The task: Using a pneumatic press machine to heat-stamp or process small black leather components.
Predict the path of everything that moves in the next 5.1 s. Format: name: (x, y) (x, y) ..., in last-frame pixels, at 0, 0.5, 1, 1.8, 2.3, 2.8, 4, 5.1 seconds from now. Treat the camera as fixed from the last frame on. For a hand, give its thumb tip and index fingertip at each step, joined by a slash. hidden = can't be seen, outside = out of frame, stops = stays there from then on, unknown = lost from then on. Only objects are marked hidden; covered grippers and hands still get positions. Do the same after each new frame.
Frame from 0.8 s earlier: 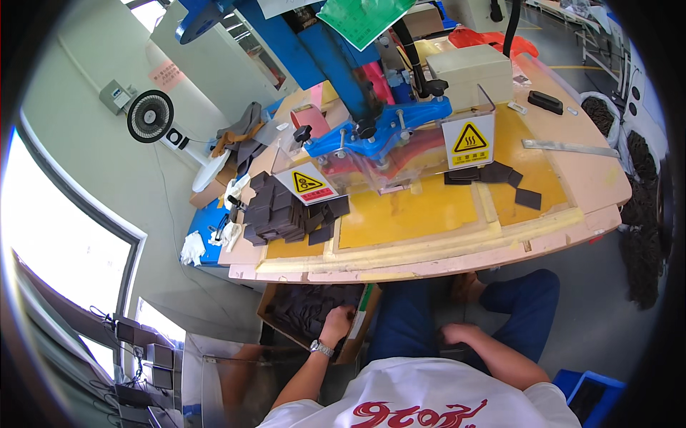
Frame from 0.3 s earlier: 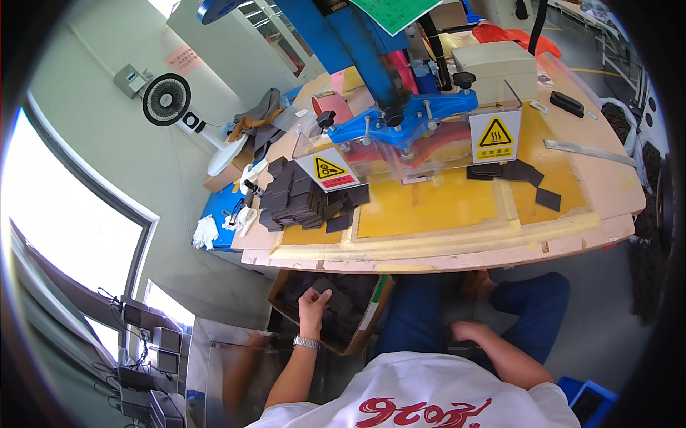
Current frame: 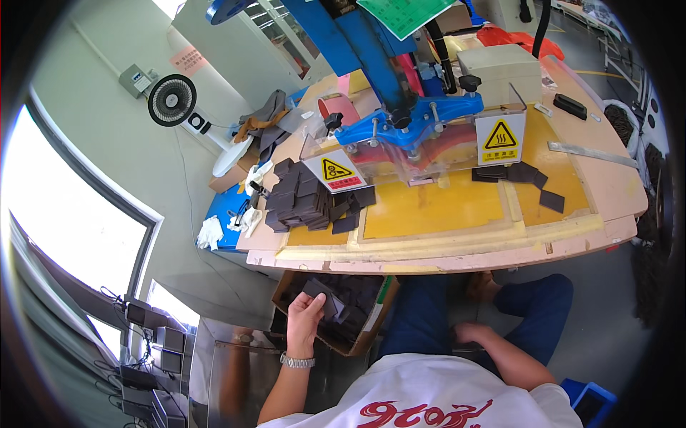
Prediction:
small black leather rectangle: hidden hidden (386, 219) (386, 219) (394, 218) (417, 215) (423, 218) (421, 221)
handful of black leather pieces: (322, 296) (345, 213) (347, 222) (344, 233) stops
left hand: (323, 293)/(321, 295) (339, 227)/(345, 215) (367, 241)/(368, 235) (366, 240)/(365, 234) (391, 226)/(389, 219) (407, 221)/(408, 206) (415, 228)/(416, 214) (420, 231)/(418, 211)
right hand: (456, 341)/(454, 338) (454, 336)/(453, 332) (454, 336)/(456, 334) (455, 338)/(454, 333) (455, 338)/(454, 334) (462, 343)/(464, 342) (433, 225)/(429, 203) (427, 230)/(426, 203)

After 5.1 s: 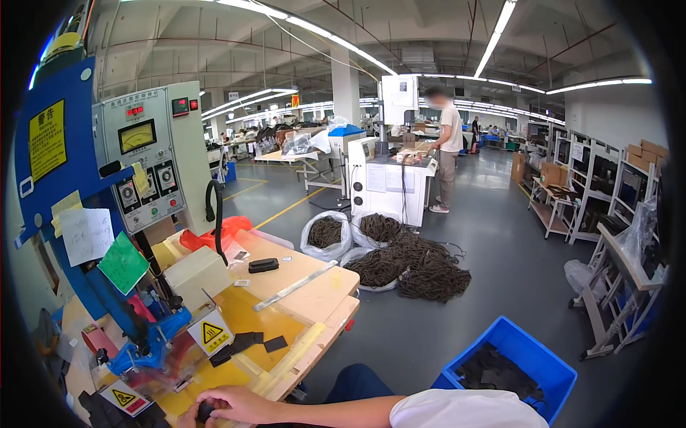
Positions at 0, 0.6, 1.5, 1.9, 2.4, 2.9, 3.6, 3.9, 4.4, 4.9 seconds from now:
small black leather rectangle: (205, 411) (205, 416) (200, 412) (202, 413) (200, 414) (200, 411) (185, 376) stops
small black leather rectangle: hidden hidden (184, 377) (184, 377) (195, 365) (225, 351) stops
left hand: (210, 418)/(197, 405) (208, 420)/(199, 408) (210, 418)/(197, 408) (212, 418)/(197, 409) (212, 419)/(196, 408) (210, 418)/(194, 404) (197, 413)/(181, 398) (191, 400)/(176, 384) (190, 391)/(176, 373) (189, 390)/(181, 373)
right hand: (214, 415)/(198, 398) (214, 414)/(207, 405) (214, 396)/(206, 384) (193, 369)/(197, 373) (207, 360)/(210, 363) (233, 411)/(217, 402) (199, 387)/(193, 373) (199, 390)/(192, 371) (204, 389)/(189, 366) (196, 384)/(193, 373)

